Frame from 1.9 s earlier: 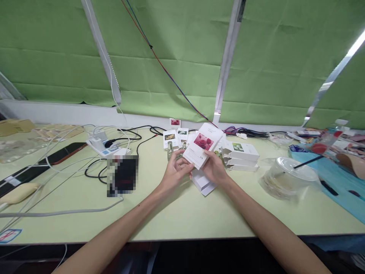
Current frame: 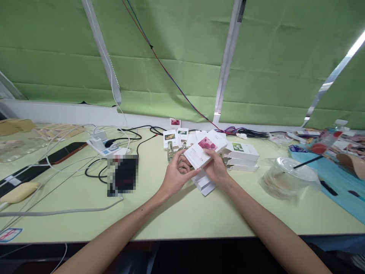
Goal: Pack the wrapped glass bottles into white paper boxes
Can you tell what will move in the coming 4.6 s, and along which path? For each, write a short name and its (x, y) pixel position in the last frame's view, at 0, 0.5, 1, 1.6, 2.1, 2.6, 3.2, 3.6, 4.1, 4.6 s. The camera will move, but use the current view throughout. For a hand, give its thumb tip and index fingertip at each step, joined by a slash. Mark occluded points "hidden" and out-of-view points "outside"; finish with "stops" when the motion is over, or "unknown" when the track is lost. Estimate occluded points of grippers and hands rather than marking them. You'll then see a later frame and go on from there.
white box with pink flower picture: (205, 149) (204, 149) (204, 149) (204, 149) (204, 149) (204, 149) (204, 149) (202, 148) (196, 147) (189, 152)
left hand: (201, 170)/(187, 151) (200, 170)/(187, 152) (200, 170)/(186, 151) (200, 171)/(187, 152) (200, 171)/(187, 152) (201, 171)/(186, 152) (200, 169)/(188, 150) (196, 164)/(186, 150) (191, 162)/(188, 153) (182, 162)/(182, 153)
right hand: (204, 149)/(204, 148) (203, 149)/(202, 148) (202, 150)/(203, 147) (202, 150)/(202, 146) (202, 151)/(202, 147) (201, 151)/(201, 148) (199, 151)/(199, 147) (201, 152)/(200, 146) (194, 157)/(201, 139) (183, 173)/(194, 143)

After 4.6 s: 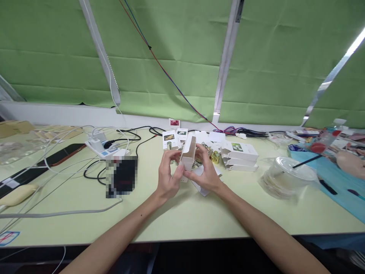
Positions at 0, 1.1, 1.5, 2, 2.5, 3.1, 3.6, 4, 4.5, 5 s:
white box with pink flower picture: (188, 152) (180, 162) (181, 162) (180, 163) stops
left hand: (181, 163)/(181, 153) (180, 157)/(179, 151) (176, 160)/(180, 152) (172, 161)/(176, 155) (175, 159)/(177, 155) stops
right hand: (182, 173)/(193, 144) (180, 180)/(183, 151) (181, 176)/(182, 153) (184, 173)/(180, 158) (204, 187)/(194, 168) (216, 191)/(194, 173) (215, 190)/(196, 173) (211, 187)/(196, 173) stops

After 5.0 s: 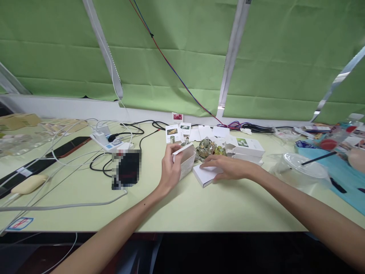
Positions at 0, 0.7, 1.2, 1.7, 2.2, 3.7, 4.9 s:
plain white folded paper insert: (208, 174) (208, 174) (208, 174) (209, 174) (209, 175) (216, 173) (211, 161)
left hand: (180, 152)/(181, 149) (181, 152)/(181, 149) (181, 152)/(181, 149) (181, 152)/(181, 148) (181, 152)/(180, 148) (204, 175)/(205, 161) (200, 165)/(200, 154)
right hand: (215, 181)/(200, 169) (214, 185)/(202, 169) (214, 186)/(201, 171) (214, 186)/(202, 170) (213, 185)/(202, 170) (218, 177)/(201, 163) (225, 176)/(206, 155)

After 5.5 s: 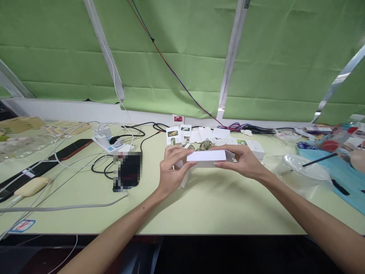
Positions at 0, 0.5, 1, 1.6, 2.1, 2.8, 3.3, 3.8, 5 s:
white box with pink flower picture: (184, 167) (182, 168) (182, 167) (185, 162) (187, 163) (194, 169) (196, 168) (199, 168) (192, 164)
plain white folded paper insert: (209, 158) (208, 158) (209, 160) (216, 159) (218, 164) (226, 160) stops
left hand: (196, 161)/(195, 152) (195, 161)/(193, 152) (196, 163)/(194, 153) (185, 157)/(189, 153) (182, 159)/(189, 153) (195, 169)/(198, 155) (204, 175)/(194, 149) (207, 178)/(201, 152) (205, 176)/(192, 147)
right hand: (214, 165)/(209, 153) (212, 162)/(209, 152) (211, 159)/(209, 153) (217, 148)/(215, 148) (218, 148)/(218, 154) (223, 146)/(224, 148) (225, 145)/(223, 146) (225, 144)/(224, 147) (225, 142)/(224, 149)

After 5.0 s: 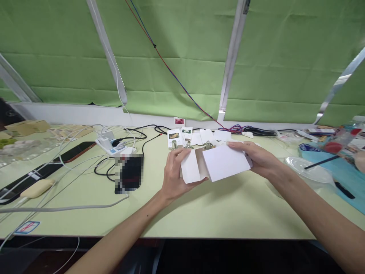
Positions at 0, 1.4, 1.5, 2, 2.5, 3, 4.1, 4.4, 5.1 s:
plain white folded paper insert: (226, 161) (218, 162) (217, 162) (212, 157) (208, 153) (208, 154) (208, 155) (207, 157) (206, 158)
left hand: (207, 178)/(193, 150) (205, 177)/(193, 152) (205, 176)/(193, 152) (204, 172)/(189, 149) stops
right hand: (226, 144)/(225, 151) (215, 148)/(216, 153) (215, 148)/(216, 154) (207, 144)/(210, 148) (203, 141)/(206, 146) (211, 135)/(208, 150) (213, 139)/(217, 152) (209, 141)/(222, 155) (207, 143)/(212, 156)

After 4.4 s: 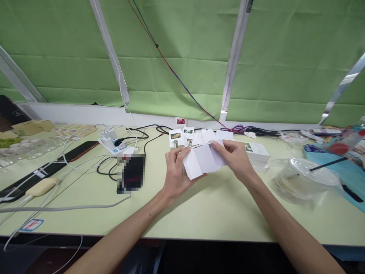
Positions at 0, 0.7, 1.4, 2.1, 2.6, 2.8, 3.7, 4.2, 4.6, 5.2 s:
white box with pink flower picture: (193, 163) (193, 164) (193, 163) (192, 164) (192, 164) (192, 164) (192, 164) (193, 164) (193, 164) (190, 156)
plain white folded paper insert: (209, 158) (208, 158) (208, 158) (206, 159) (206, 159) (206, 159) (206, 159) (205, 160) (204, 160) (197, 153)
left hand: (205, 173)/(191, 149) (205, 174)/(192, 149) (205, 173)/(191, 149) (205, 174)/(191, 149) (206, 175)/(191, 149) (206, 175)/(192, 149) (206, 176)/(191, 149) (207, 177)/(193, 150) (207, 176)/(193, 149) (203, 169)/(182, 145)
right hand: (211, 142)/(224, 156) (209, 144)/(214, 157) (207, 147)/(207, 154) (205, 150)/(207, 157) (205, 151)/(207, 158) (205, 151)/(207, 158) (206, 151)/(207, 158) (204, 152)/(207, 159) (205, 152)/(208, 160) (206, 164)/(205, 147)

